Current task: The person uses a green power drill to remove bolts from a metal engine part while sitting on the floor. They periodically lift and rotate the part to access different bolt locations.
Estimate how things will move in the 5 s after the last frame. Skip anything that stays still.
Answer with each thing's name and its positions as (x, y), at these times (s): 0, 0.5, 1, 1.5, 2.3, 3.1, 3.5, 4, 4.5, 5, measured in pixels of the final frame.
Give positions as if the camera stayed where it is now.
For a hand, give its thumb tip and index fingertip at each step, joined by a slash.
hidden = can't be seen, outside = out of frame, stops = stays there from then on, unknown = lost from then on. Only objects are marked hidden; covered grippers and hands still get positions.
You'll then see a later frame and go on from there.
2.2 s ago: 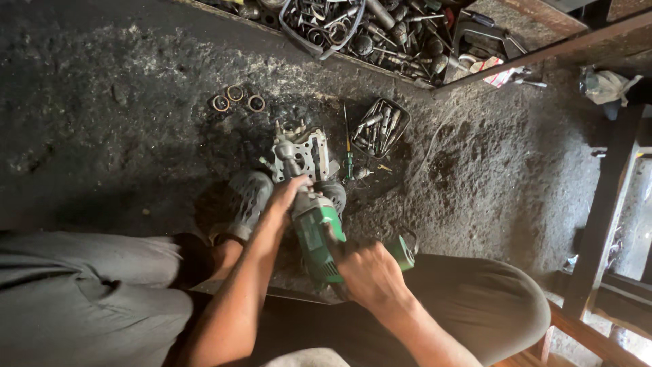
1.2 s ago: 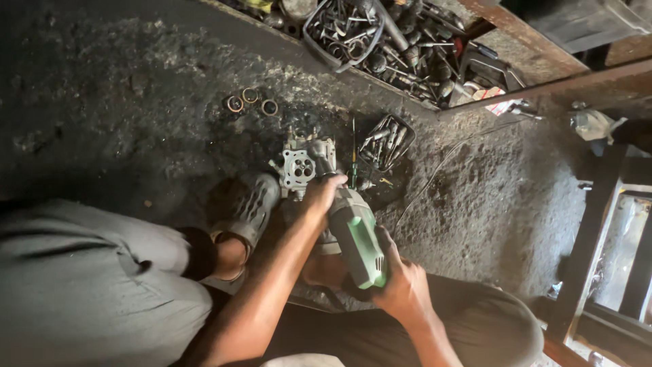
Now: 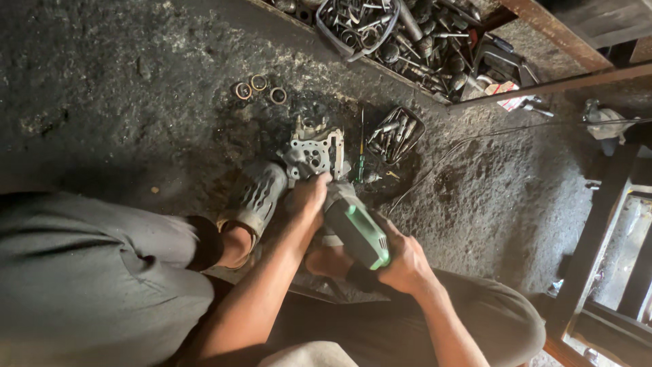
green power drill: (352, 224) (377, 204) (378, 202) (375, 198) (366, 205) (345, 222) (349, 227) (337, 224) (340, 228) (325, 222)
left hand: (328, 176)/(318, 190) (343, 162)/(342, 173) (336, 167)/(334, 171) (337, 162)/(334, 165) (326, 167)/(334, 172) (334, 173)/(333, 178) (340, 177)/(334, 178) (331, 175)/(327, 180) (339, 177)/(336, 181) (321, 166)/(319, 172)
right hand: (361, 264)/(374, 208) (396, 238)/(390, 211) (400, 239)/(397, 216) (396, 234)/(394, 205) (386, 244)/(381, 198) (361, 269)/(369, 212) (369, 275)/(372, 217) (351, 279)/(358, 218) (343, 282)/(359, 223) (333, 275)/(342, 227)

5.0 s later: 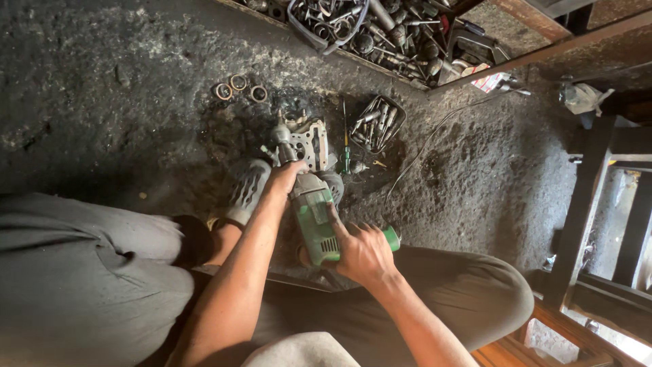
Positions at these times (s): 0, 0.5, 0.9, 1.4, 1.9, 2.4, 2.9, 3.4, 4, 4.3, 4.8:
green power drill: (315, 213) (312, 214) (330, 220) (324, 221) (345, 216) (330, 214) (336, 205) (352, 196) (336, 199) (339, 185) (325, 204)
left hand: (307, 160)/(306, 165) (305, 163)/(305, 170) (323, 173)/(320, 180) (316, 171)/(315, 177) (336, 169)/(333, 172) (320, 168)/(323, 173) (321, 160)/(326, 161) (318, 158)/(327, 160) (313, 157)/(319, 159) (307, 153)/(319, 154) (305, 159)/(315, 163)
right hand: (327, 264)/(331, 215) (325, 266)/(329, 208) (345, 269)/(346, 212) (340, 270)/(340, 214) (380, 264)/(367, 207) (369, 259)/(344, 203) (378, 231)/(339, 184) (408, 218)/(360, 179) (384, 218)/(338, 182) (393, 198)/(347, 170) (370, 233)/(334, 188)

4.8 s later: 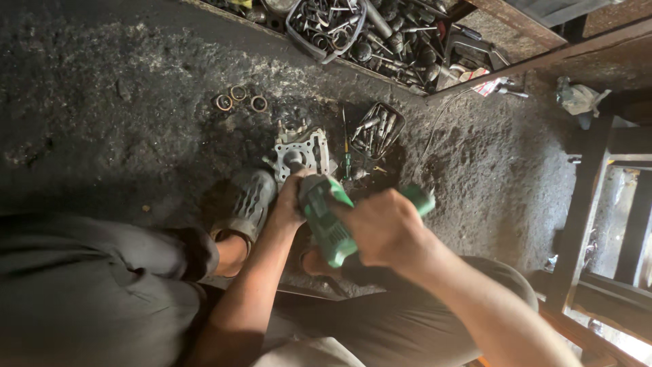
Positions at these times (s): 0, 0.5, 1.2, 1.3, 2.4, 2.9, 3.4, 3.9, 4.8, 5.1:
green power drill: (327, 214) (344, 250) (303, 222) (304, 219) (339, 239) (333, 225) stops
left hand: (306, 168)/(316, 171) (337, 191)/(338, 194) (301, 176)/(309, 182) (301, 179)/(310, 181) (338, 186)/(339, 195) (332, 170)/(333, 177) (319, 167)/(317, 172) (333, 169)/(331, 174) (328, 164)/(329, 169) (327, 166)/(325, 169)
right hand: (372, 243)/(335, 199) (376, 296)/(360, 226) (330, 252)/(328, 208) (330, 253)/(328, 206) (360, 287)/(357, 229) (344, 279)/(351, 218) (356, 270)/(349, 214) (340, 275)/(354, 216) stops

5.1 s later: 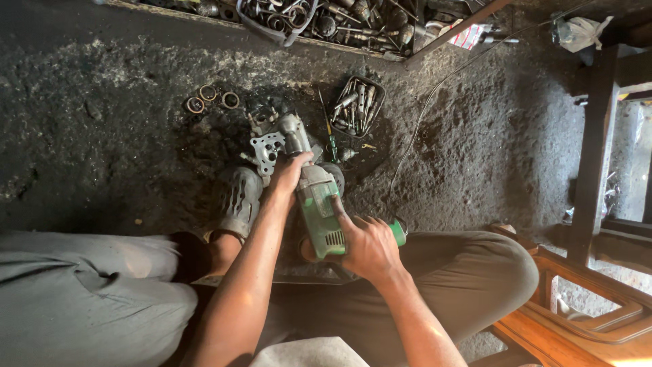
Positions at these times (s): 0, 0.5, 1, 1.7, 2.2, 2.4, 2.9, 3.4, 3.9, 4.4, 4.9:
green power drill: (321, 206) (330, 220) (323, 212) (320, 207) (320, 213) (327, 220) (339, 235) (321, 241) (337, 240) (339, 231) (327, 214)
left hand: (310, 152)/(310, 155) (308, 173)/(301, 179) (309, 159)/(310, 164) (307, 155)/(305, 160) (308, 160)/(306, 164) (313, 173)/(301, 180) (325, 183)/(324, 190) (303, 192)/(297, 194) (327, 187)/(327, 190) (327, 179)/(323, 181) (315, 164)/(314, 165)
right hand: (331, 256)/(337, 195) (362, 264)/(346, 204) (342, 262)/(338, 202) (334, 256)/(333, 199) (345, 261)/(337, 202) (351, 268)/(340, 208) (375, 282)/(352, 219) (361, 280)/(336, 225) (369, 284)/(352, 228) (365, 280)/(352, 219) (337, 262)/(339, 198)

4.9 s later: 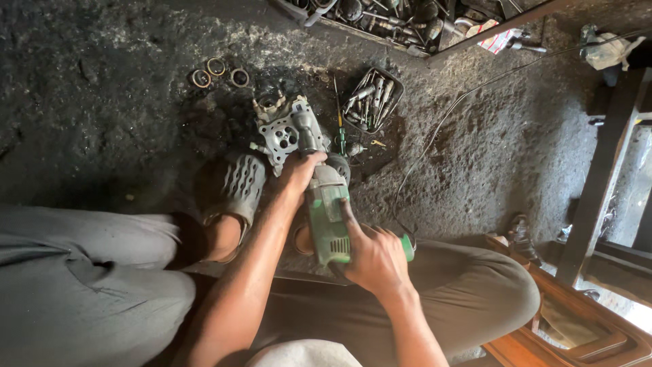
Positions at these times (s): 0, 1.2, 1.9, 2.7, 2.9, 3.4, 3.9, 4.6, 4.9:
green power drill: (330, 210) (325, 200) (327, 198) (337, 217) (339, 216) (331, 220) (329, 211) (336, 190) (348, 178)
left hand: (322, 156)/(321, 156) (312, 146)/(302, 146) (314, 142)/(308, 144) (321, 161)/(317, 167) (323, 162)/(317, 167) (313, 165)/(306, 173) (309, 156)/(308, 160) (313, 133)/(321, 138) (313, 133)/(323, 135)
right hand: (336, 262)/(346, 196) (349, 250)/(340, 186) (359, 246)/(343, 183) (375, 266)/(355, 205) (380, 264)/(360, 202) (373, 266)/(349, 207) (370, 259)/(347, 196) (390, 226)/(343, 170) (402, 210)/(360, 165)

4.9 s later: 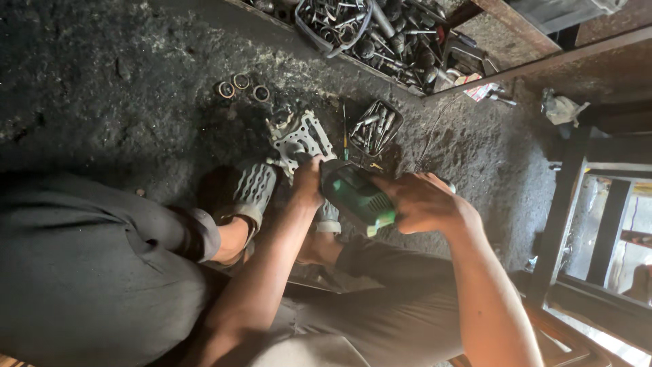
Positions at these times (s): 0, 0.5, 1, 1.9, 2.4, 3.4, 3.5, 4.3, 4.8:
green power drill: (356, 193) (351, 207) (308, 160) (337, 185) (341, 179) (429, 183) (422, 180) (424, 163) (417, 172)
left hand: (323, 150)/(331, 154) (334, 153)/(335, 158) (286, 118)/(287, 119) (289, 123)/(289, 124) (283, 116)/(283, 122) (379, 78)/(361, 29) (372, 94)/(358, 46) (282, 102)/(266, 61) (285, 95)/(269, 54)
right hand: (409, 220)/(372, 180) (395, 241)/(368, 203) (334, 188)/(302, 169) (386, 232)/(373, 205) (386, 229)/(374, 207) (412, 210)/(416, 198) (402, 210)/(404, 199) (388, 190)/(386, 184) (365, 157)/(360, 137)

